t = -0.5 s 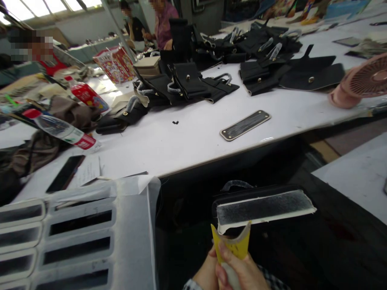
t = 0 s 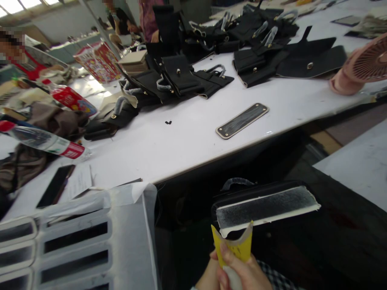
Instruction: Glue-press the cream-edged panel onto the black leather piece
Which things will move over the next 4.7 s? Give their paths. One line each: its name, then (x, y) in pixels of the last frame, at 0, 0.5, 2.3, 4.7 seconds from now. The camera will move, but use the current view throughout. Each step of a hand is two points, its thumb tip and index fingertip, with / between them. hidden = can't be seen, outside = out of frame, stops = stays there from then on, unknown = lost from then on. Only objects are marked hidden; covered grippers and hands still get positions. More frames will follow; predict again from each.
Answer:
yellow scraper with pale handle: (233, 255) (235, 251) (312, 236) (288, 105)
right hand: (218, 243)/(214, 258) (222, 239)/(214, 266) (288, 223)/(270, 217) (304, 180)/(287, 181)

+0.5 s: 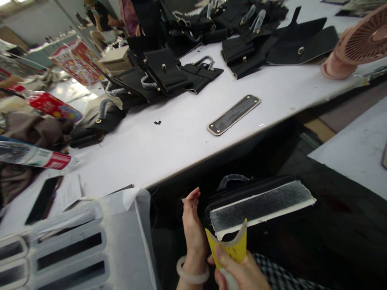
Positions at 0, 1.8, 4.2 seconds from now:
yellow scraper with pale handle: (229, 256) (306, 238) (279, 95)
right hand: (217, 243)/(211, 269) (283, 222)/(264, 215) (298, 173)/(282, 174)

